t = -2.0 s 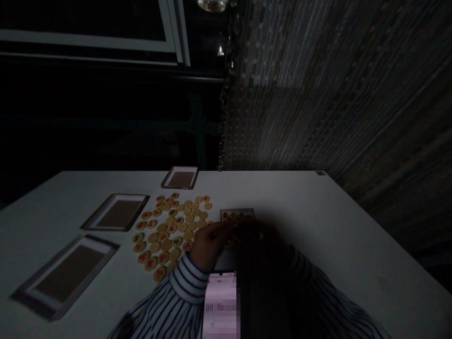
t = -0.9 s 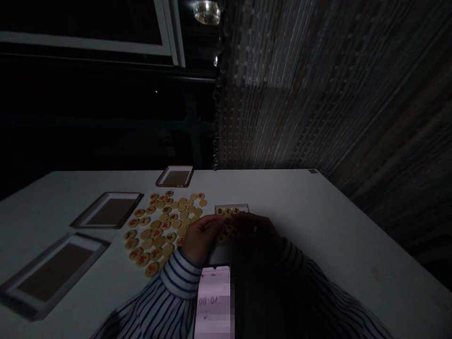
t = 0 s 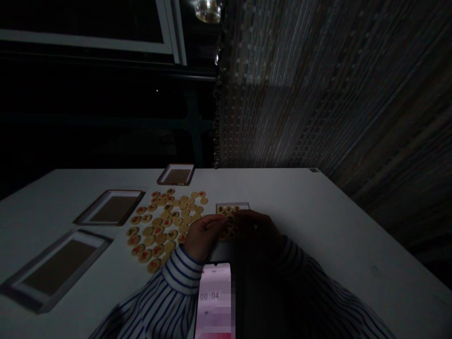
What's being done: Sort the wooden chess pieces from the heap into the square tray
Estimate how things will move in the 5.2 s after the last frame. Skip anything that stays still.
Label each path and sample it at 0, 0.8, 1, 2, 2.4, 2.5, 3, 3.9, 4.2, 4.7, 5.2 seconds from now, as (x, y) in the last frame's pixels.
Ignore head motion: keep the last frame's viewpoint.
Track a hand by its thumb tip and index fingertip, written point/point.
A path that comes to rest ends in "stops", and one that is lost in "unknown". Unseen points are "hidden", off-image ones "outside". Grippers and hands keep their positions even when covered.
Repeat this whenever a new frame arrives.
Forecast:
round wooden chess piece with dark character: (230, 218) (231, 219) (230, 219) (229, 217) (230, 217) (230, 217) (229, 218) (248, 205) (248, 198) (245, 202) (245, 206)
left hand: (228, 220)/(227, 219) (227, 221)/(229, 219) (227, 222)/(229, 221) (226, 221)/(226, 221) (228, 221)/(227, 220) (228, 222)/(228, 219) (228, 222)/(227, 220) (219, 220)/(219, 217) stops
right hand: (238, 223)/(232, 216) (237, 225)/(231, 218) (237, 226)/(230, 219) (237, 225)/(231, 216) (238, 224)/(231, 217) (238, 224)/(231, 216) (234, 229)/(230, 215) (249, 211)/(249, 201) (250, 202)/(249, 195) (246, 205)/(246, 200) (245, 209)/(245, 204)

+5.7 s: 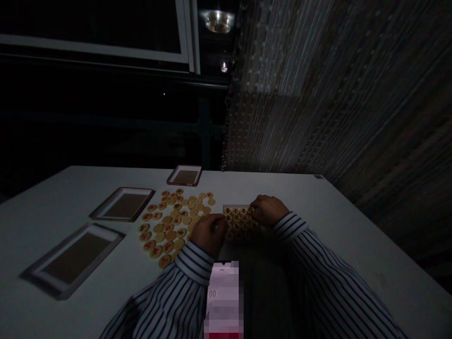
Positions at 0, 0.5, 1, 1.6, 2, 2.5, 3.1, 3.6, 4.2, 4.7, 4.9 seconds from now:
left hand: (223, 221)/(225, 219) (224, 221)/(225, 219) (224, 221)/(226, 219) (224, 222)/(225, 220) (223, 222)/(226, 220) (224, 222)/(225, 218) (227, 227)/(228, 220) stops
right hand: (252, 212)/(252, 208) (253, 212)/(252, 209) (254, 212)/(252, 210) (253, 211)/(251, 211) (253, 211)/(251, 211) (259, 205)/(255, 202) (256, 241)/(246, 215) (251, 239)/(240, 216) (258, 243)/(252, 221) (256, 235)/(253, 219) (255, 234)/(252, 220)

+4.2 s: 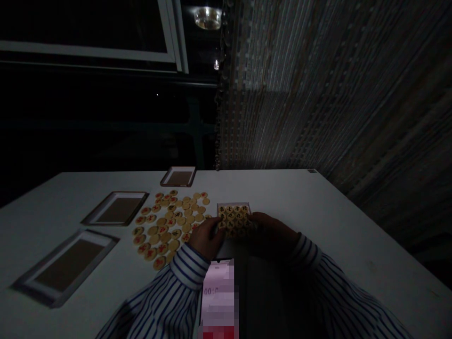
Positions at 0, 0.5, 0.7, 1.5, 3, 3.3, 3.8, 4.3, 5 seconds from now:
left hand: (222, 229)/(222, 219) (222, 229)/(223, 219) (223, 228)/(222, 219) (222, 229)/(223, 221) (220, 239)/(223, 219) (219, 230)/(216, 211) (171, 208)/(172, 204) (194, 216)/(196, 216) (200, 247)/(202, 234)
right hand: (252, 239)/(247, 218) (251, 231)/(248, 216) (250, 231)/(247, 216) (249, 239)/(244, 224) (252, 236)/(244, 215) (255, 232)/(250, 209) (260, 214)/(256, 207) (231, 218)/(227, 213) (231, 231)/(231, 230)

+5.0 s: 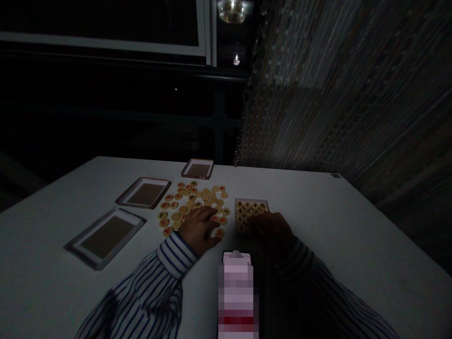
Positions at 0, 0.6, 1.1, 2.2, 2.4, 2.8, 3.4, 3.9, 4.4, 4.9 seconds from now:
round wooden chess piece with red character: (220, 233) (220, 233) (220, 228) (242, 216) (248, 211) (251, 220) (256, 224) (260, 227) (258, 223) (259, 223)
left hand: (218, 238)/(220, 226) (219, 238)/(221, 227) (217, 232)/(222, 222) (241, 220)/(241, 211) (246, 217)/(246, 207) (249, 223)/(250, 215) (253, 226)/(254, 219) (250, 223)/(256, 218) (252, 220)/(255, 217) (250, 220)/(253, 216)
right hand: (252, 226)/(251, 225) (246, 234)/(242, 229) (247, 236)/(243, 229) (261, 218)/(259, 215) (264, 215)/(262, 213) (264, 216)/(261, 213) (263, 224)/(258, 218) (266, 225)/(260, 218) (258, 229)/(255, 221) (262, 227)/(258, 220)

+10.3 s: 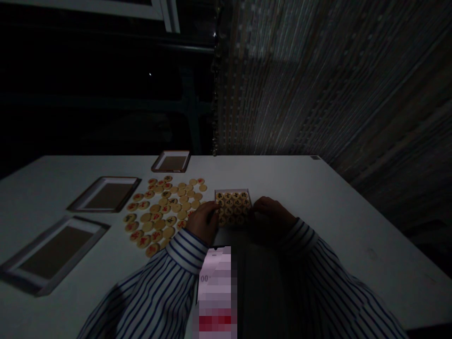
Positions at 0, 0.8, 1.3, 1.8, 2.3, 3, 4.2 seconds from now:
left hand: (215, 214)/(221, 207) (216, 214)/(220, 206) (215, 214)/(221, 207) (215, 215)/(221, 208) (215, 215)/(221, 208) (197, 195)/(196, 190) (168, 217)/(171, 216)
right hand: (254, 221)/(250, 213) (258, 210)/(253, 199) (257, 212)/(245, 200) (256, 212)/(245, 201) (257, 213)/(245, 201) (264, 196)/(260, 196) (254, 193)/(252, 194)

